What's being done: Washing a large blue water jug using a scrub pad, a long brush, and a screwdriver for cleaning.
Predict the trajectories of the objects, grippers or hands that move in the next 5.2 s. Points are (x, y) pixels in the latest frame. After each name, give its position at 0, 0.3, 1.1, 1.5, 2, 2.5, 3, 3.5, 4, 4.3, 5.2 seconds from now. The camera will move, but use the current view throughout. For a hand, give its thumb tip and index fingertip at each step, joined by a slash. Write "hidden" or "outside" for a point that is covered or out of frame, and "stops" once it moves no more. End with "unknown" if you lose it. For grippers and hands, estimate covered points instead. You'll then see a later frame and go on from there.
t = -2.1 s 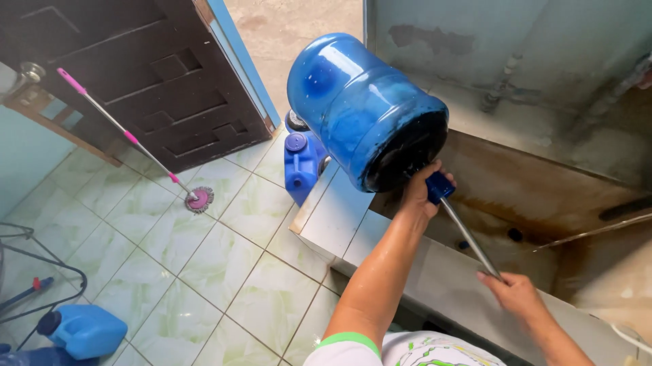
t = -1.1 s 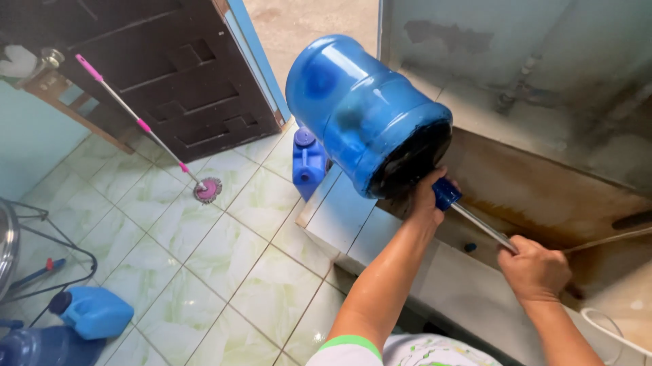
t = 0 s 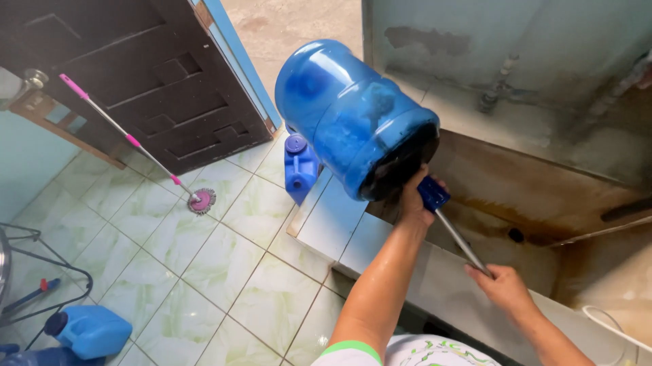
large blue water jug: (359, 121) (361, 112) (357, 114) (362, 109) (367, 107) (365, 106) (364, 111) (367, 109) (373, 110) (364, 112) (378, 107)
long metal brush with red handle: (458, 238) (455, 228) (502, 214) (511, 221) (474, 237) (472, 239) (478, 240) (478, 239) (474, 236) (471, 238) (435, 181)
left hand: (425, 165)/(427, 167) (422, 168)/(426, 169) (431, 149)/(425, 151) (430, 148)/(419, 153) (418, 164)/(428, 164) (430, 152)/(431, 152) (427, 162)/(434, 162) (429, 151)/(432, 156) (440, 164)/(442, 166) (431, 166)/(432, 168) (421, 156)/(433, 162)
right hand: (474, 263)/(484, 275) (464, 252)/(476, 269) (537, 230)/(552, 253) (548, 237)/(565, 259) (495, 270)/(510, 290) (487, 279)/(499, 300) (495, 275)/(507, 290) (488, 281)/(497, 305) (491, 271)/(504, 291) (485, 269)/(495, 285) (467, 219)/(451, 197)

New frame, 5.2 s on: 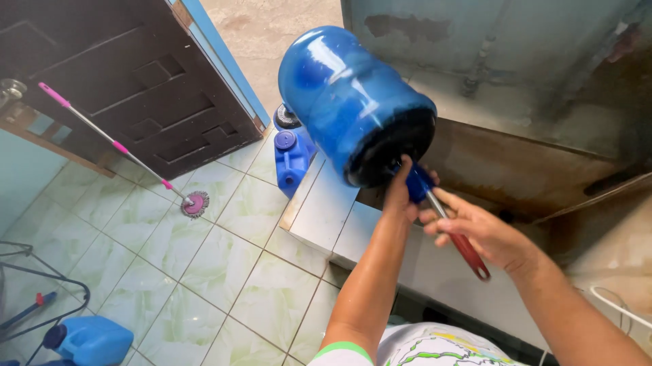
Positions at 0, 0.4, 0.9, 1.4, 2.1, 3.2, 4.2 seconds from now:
large blue water jug: (359, 108) (343, 103) (367, 103) (380, 99) (405, 94) (401, 93) (407, 95)
long metal brush with red handle: (416, 178) (370, 121) (397, 112) (407, 107) (424, 130) (452, 119) (438, 145)
left hand: (403, 154)/(416, 159) (365, 97)/(396, 107) (365, 103)/(404, 91) (419, 137)/(366, 97) (449, 128)/(436, 104) (438, 126)/(427, 102) (442, 131)/(434, 109)
right hand: (447, 214)/(432, 193) (401, 166)/(434, 90) (368, 112)/(374, 101) (395, 63)/(398, 84) (523, 195)/(541, 102) (554, 135)/(491, 104) (425, 178)/(454, 177)

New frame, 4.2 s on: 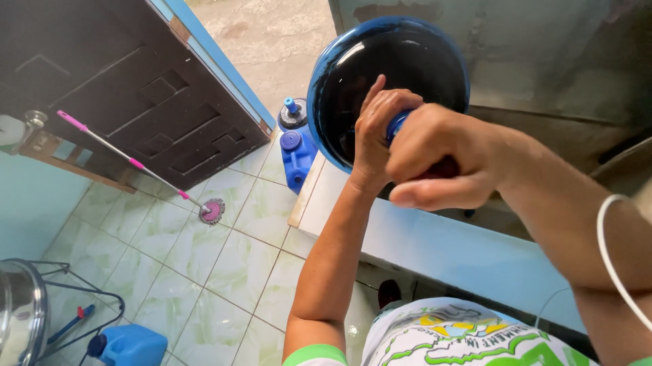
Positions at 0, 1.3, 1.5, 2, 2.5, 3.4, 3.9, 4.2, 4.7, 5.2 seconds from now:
large blue water jug: (388, 97) (383, 90) (381, 87) (383, 87) (379, 100) (371, 101) (365, 129) (366, 130) (355, 126) (348, 110)
long metal brush with red handle: (418, 147) (407, 125) (407, 119) (403, 131) (409, 138) (386, 138) (398, 153) (401, 147) (373, 163) (390, 124)
left hand: (429, 129)/(418, 107) (423, 127)/(408, 95) (425, 129)/(408, 100) (419, 124)/(401, 101) (425, 125)/(405, 101) (413, 128)/(394, 103) (434, 137)/(413, 108) (426, 135)/(407, 112) (405, 148)/(381, 124) (447, 144)/(453, 123)
right hand: (406, 185)/(441, 179) (418, 84)/(418, 130) (461, 130)/(437, 155) (399, 108)/(398, 146) (424, 96)/(423, 145) (410, 123)/(406, 154) (427, 120)/(417, 139) (411, 149)/(411, 159) (375, 165)/(378, 174) (461, 134)/(467, 139)

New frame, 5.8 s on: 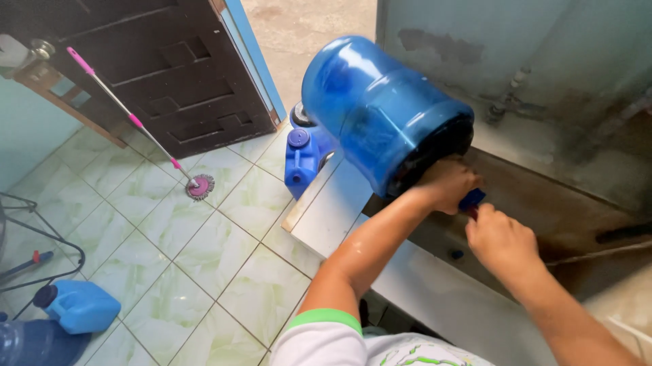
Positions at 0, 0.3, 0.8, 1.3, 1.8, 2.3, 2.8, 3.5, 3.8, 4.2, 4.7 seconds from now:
large blue water jug: (387, 117) (379, 126) (389, 123) (384, 125) (369, 141) (391, 134) (395, 132) (396, 134) (398, 128) (397, 132) (407, 133)
long metal brush with red handle: (418, 153) (408, 164) (421, 165) (441, 211) (414, 183) (410, 175) (441, 196) (426, 182) (436, 187) (437, 187) (419, 171)
left hand: (454, 207)/(473, 192) (443, 212)/(461, 199) (443, 216)/(463, 204) (438, 219)/(454, 211) (453, 224)/(481, 211) (475, 215)/(480, 213) (468, 224)/(498, 208) (470, 230)/(486, 222) (476, 224)/(487, 218) (464, 235)/(479, 226) (479, 237)/(492, 226)
right hand: (477, 224)/(484, 221) (447, 230)/(451, 235) (450, 233)/(458, 230) (499, 278)/(510, 284) (483, 254)/(494, 256) (477, 248)/(492, 247) (507, 284)/(516, 282) (491, 265)/(500, 267) (486, 271)/(501, 277) (484, 270)/(498, 276) (470, 250)/(483, 253)

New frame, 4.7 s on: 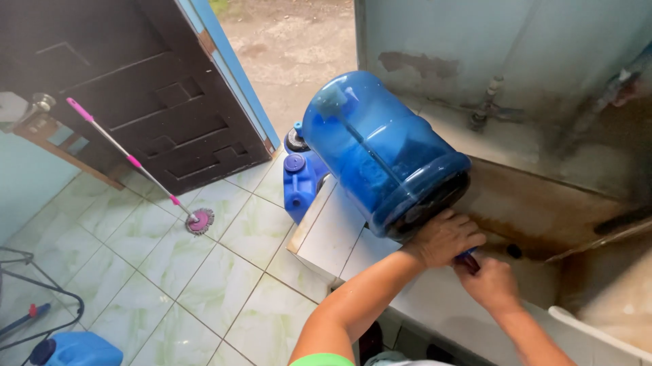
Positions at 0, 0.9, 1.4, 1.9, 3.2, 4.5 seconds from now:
large blue water jug: (386, 157) (382, 155) (362, 156) (378, 154) (380, 156) (386, 150)
long metal brush with red handle: (404, 191) (415, 204) (436, 226) (450, 242) (432, 217) (412, 185)
left hand: (466, 254)/(477, 241) (447, 257)/(469, 241) (440, 239)/(453, 230) (452, 249)/(464, 238) (462, 245)/(470, 238) (458, 246)/(462, 240)
right hand: (461, 266)/(475, 268) (467, 279)/(476, 284) (493, 294)/(506, 295) (493, 321)/(501, 320) (481, 297)/(492, 298) (449, 273)/(454, 283)

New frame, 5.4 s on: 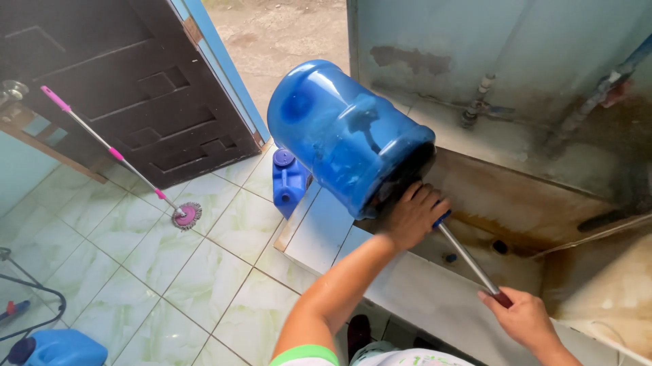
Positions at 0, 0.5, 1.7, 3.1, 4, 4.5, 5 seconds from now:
large blue water jug: (352, 140) (346, 139) (341, 123) (392, 87) (553, 191) (495, 224) (509, 228)
long metal brush with red handle: (436, 218) (448, 221) (445, 244) (508, 352) outside stops
left hand: (431, 223)/(447, 203) (412, 213)/(431, 203) (405, 193)/(424, 173) (439, 173)/(464, 160) (647, 175)/(632, 142) (532, 208)/(530, 192) (533, 230)/(527, 185)
right hand: (479, 297)/(493, 311) (528, 284)/(532, 289) (477, 307)/(485, 329) outside (644, 299)/outside (591, 176)/(575, 176) (576, 191)/(584, 188)

